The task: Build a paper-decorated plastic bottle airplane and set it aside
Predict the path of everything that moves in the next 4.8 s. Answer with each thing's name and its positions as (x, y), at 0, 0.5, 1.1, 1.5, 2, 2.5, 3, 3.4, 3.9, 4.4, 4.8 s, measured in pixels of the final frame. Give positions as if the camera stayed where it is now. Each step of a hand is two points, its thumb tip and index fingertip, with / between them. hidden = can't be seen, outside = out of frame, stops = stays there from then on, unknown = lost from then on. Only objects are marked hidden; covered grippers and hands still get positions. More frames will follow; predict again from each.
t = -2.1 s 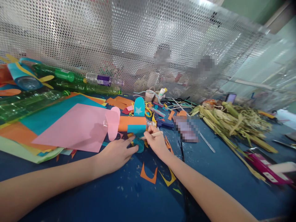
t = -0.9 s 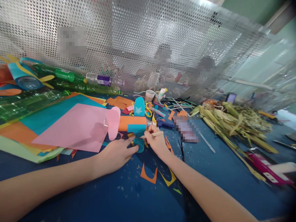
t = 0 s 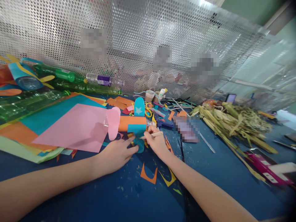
right hand: (146, 133)/(151, 137) (146, 133)/(151, 137) (146, 133)/(151, 137) (146, 132)/(152, 136) (146, 132)/(152, 137) (149, 125)/(151, 133) (144, 130)/(150, 136) (148, 128)/(152, 134) (149, 127)/(152, 134) (143, 131)/(148, 137) (143, 131)/(147, 137)

